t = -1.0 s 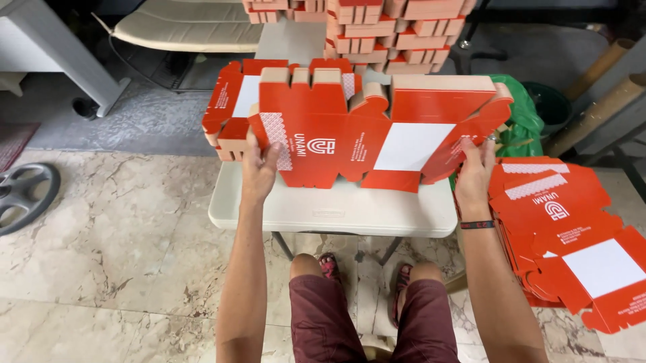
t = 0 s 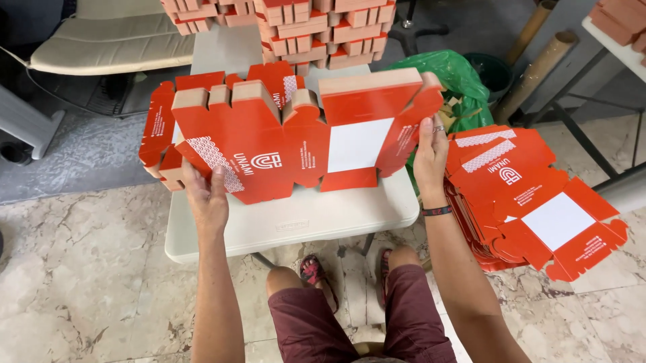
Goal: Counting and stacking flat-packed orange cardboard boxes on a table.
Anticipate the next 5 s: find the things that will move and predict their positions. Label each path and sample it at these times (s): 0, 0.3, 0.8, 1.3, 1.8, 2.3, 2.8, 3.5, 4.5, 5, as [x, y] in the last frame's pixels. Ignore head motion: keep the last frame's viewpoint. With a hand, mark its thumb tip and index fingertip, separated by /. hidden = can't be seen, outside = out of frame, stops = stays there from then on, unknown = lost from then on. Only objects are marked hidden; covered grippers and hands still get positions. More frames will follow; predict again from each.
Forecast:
stack of flat orange cardboard boxes: [308, 139] [307, 139] [302, 133] [219, 98] [231, 123] [232, 124] [243, 120] [234, 118] [215, 124] [215, 124]
stack of flat orange cardboard boxes: [531, 200] [531, 200] [531, 200] [531, 200] [531, 200] [531, 200] [531, 200] [531, 200] [531, 200] [487, 211]
left hand: [220, 168]/[188, 147] [222, 167]/[192, 145] [197, 152]/[171, 123] [121, 78]/[120, 73] [137, 115]/[142, 115] [155, 111]/[143, 119] [159, 94]/[149, 104] [154, 115]/[139, 132] unknown
right hand: [427, 120]/[426, 102] [415, 129]/[421, 106] [413, 101]/[409, 98] [304, 54]/[306, 59] [299, 83]/[301, 91] [282, 80]/[301, 94] [271, 74]/[295, 74] [278, 96]/[299, 113] [442, 174]/[430, 183] [562, 263]/[563, 266]

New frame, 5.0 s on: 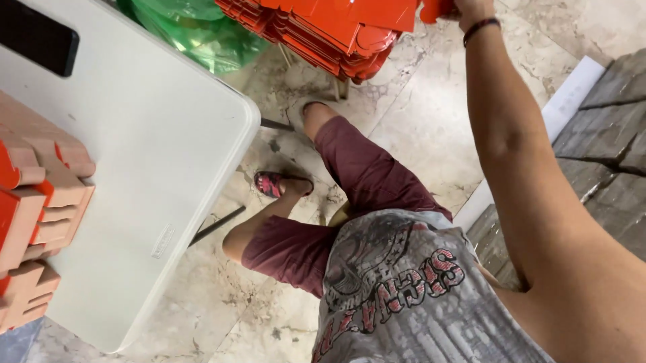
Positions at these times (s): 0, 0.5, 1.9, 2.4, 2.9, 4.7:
stack of flat orange cardboard boxes: [338, 14] outside outside outside outside [352, 94]
right hand: [435, 14]/[438, 17] [392, 17]/[397, 23] [378, 16]/[400, 25] [386, 6]/[405, 15] outside [445, 104]/[458, 67]

